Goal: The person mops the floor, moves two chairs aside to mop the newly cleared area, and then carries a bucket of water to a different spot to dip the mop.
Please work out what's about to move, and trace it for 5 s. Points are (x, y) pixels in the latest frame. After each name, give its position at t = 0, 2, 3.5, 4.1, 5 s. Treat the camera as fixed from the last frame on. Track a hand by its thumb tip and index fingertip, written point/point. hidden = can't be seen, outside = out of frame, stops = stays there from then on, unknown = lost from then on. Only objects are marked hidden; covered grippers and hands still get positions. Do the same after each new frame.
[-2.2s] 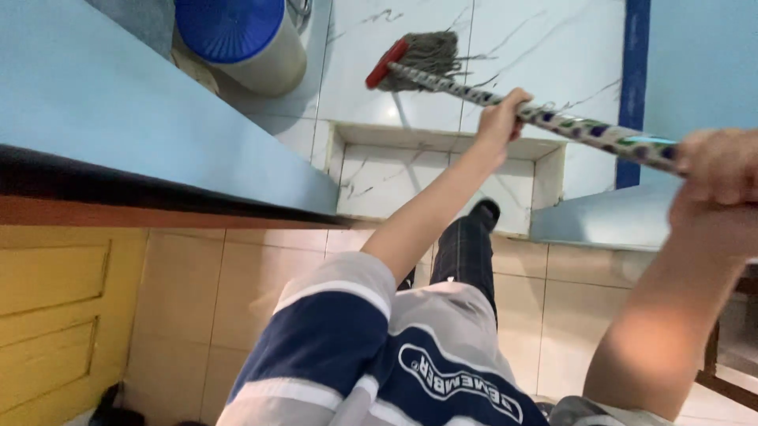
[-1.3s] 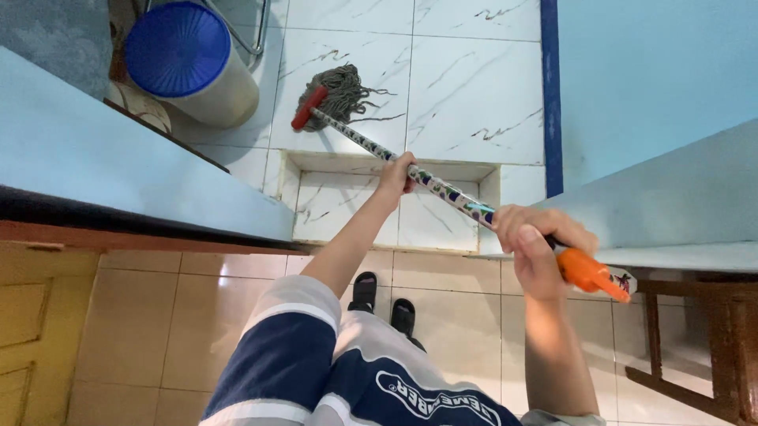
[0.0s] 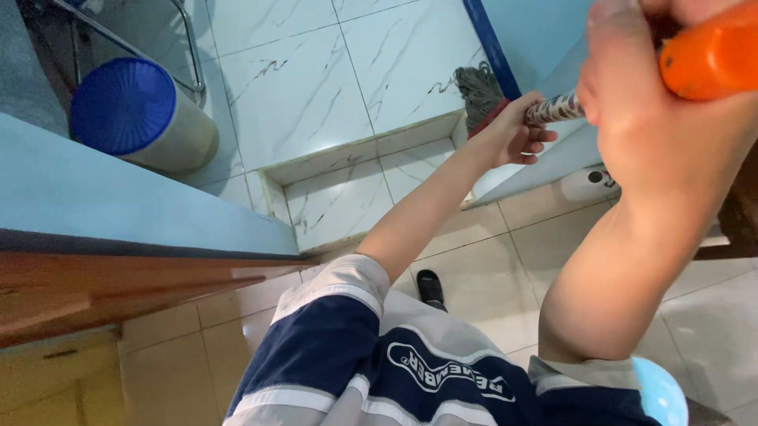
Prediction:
string mop with patterned handle and red head: (539, 112) (344, 138) (388, 262) (486, 272) (495, 237)
left hand: (545, 99)/(543, 122) (376, 107)/(381, 124) (425, 232)/(434, 241) (540, 256)/(539, 269) (526, 215)/(523, 227)
right hand: (614, 12)/(615, 53) (552, 35)/(558, 62) (645, 303)/(632, 319) outside (719, 258)/(717, 276)

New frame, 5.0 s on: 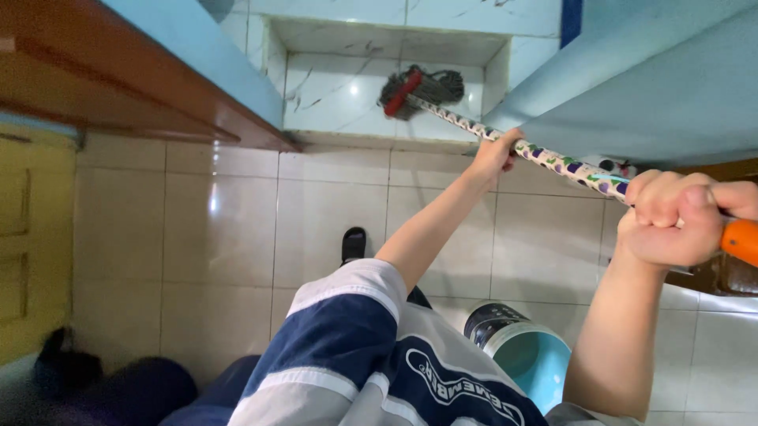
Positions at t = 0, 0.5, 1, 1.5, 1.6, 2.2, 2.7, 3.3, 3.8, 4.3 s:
string mop with patterned handle and red head: (480, 130) (366, 124) (450, 156) (499, 160) (476, 146) (371, 103) (356, 91) (496, 115) (537, 141) (523, 128)
left hand: (522, 132)/(513, 144) (399, 122)/(395, 136) (494, 159)/(493, 179) (558, 169)/(551, 189) (526, 151)/(523, 168) (406, 103)/(404, 114) (400, 103)/(402, 119) (526, 138)/(520, 156) (572, 155)/(567, 173) (543, 141)/(536, 153)
right hand: (698, 189)/(684, 211) (490, 171)/(503, 183) (639, 248)/(642, 251) outside/(721, 308) (745, 266)/(714, 276) (484, 139)/(498, 147) (464, 134)/(476, 150) (627, 208)/(625, 232) (752, 233)/(750, 243) (655, 220)/(651, 241)

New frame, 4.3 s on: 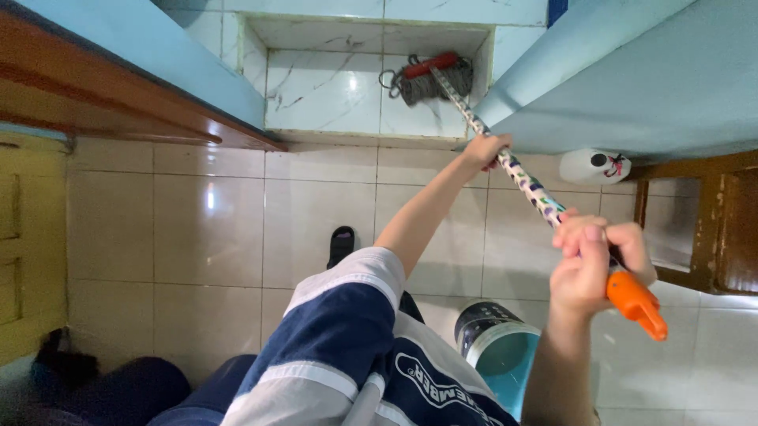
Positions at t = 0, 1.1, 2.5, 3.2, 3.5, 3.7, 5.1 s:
string mop with patterned handle and red head: (478, 127) (299, 81) (417, 126) (456, 174) (376, 177) (332, 174) (521, 407)
left hand: (510, 138)/(504, 151) (357, 66)/(362, 82) (458, 133)/(453, 145) (501, 160)/(498, 174) (424, 162)/(421, 176) (382, 161)/(378, 176) outside
right hand: (595, 229)/(591, 251) (428, 11)/(440, 29) (499, 210)/(499, 243) (658, 253)/(657, 289) (517, 253)/(519, 277) (434, 253)/(437, 271) (504, 367)/(508, 359)

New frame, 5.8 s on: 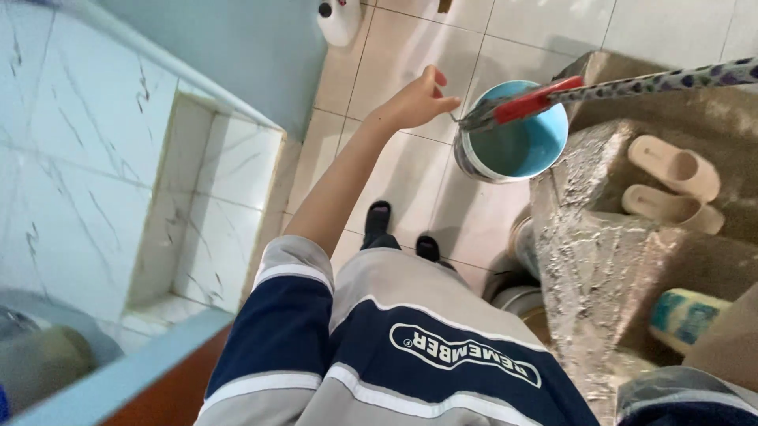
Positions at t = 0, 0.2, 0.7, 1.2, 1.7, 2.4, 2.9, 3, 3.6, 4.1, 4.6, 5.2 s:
string mop with patterned handle and red head: (535, 165) (544, 164) (570, 160) (533, 163) (517, 163) (507, 160) (534, 153) (535, 161) (534, 175) (526, 170) (508, 182) (492, 160)
left hand: (457, 103)/(441, 81) (445, 99)/(432, 87) (436, 132)/(427, 129) (441, 122)/(439, 130) (452, 115)/(445, 130) (485, 81)/(486, 81) (536, 115)/(529, 123) (531, 136)/(524, 143) (506, 115)/(498, 120) (484, 145)/(481, 140) (506, 174)/(499, 178) (483, 184)/(485, 180)

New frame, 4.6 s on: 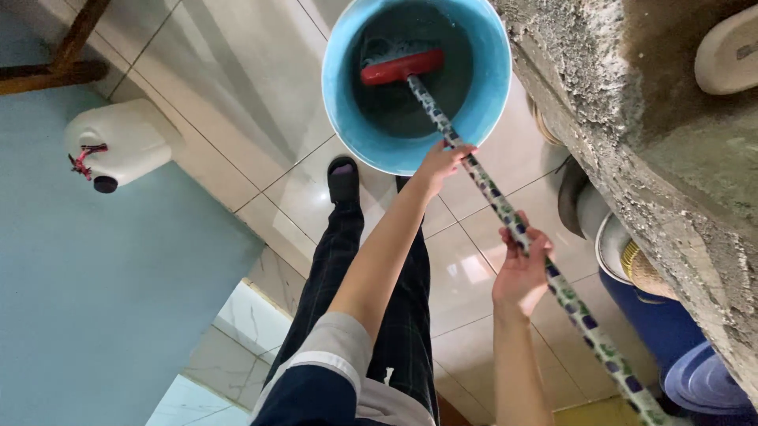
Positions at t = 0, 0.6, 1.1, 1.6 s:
string mop with patterned handle and red head: (486, 186) (438, 170) (441, 191) (445, 196)
left hand: (473, 147)/(470, 147) (458, 207)/(455, 183) (450, 239)/(450, 211) (356, 78)/(409, 97)
right hand: (547, 240)/(532, 229) (445, 180)/(457, 166) (425, 160)/(427, 161) (437, 176)/(436, 167)

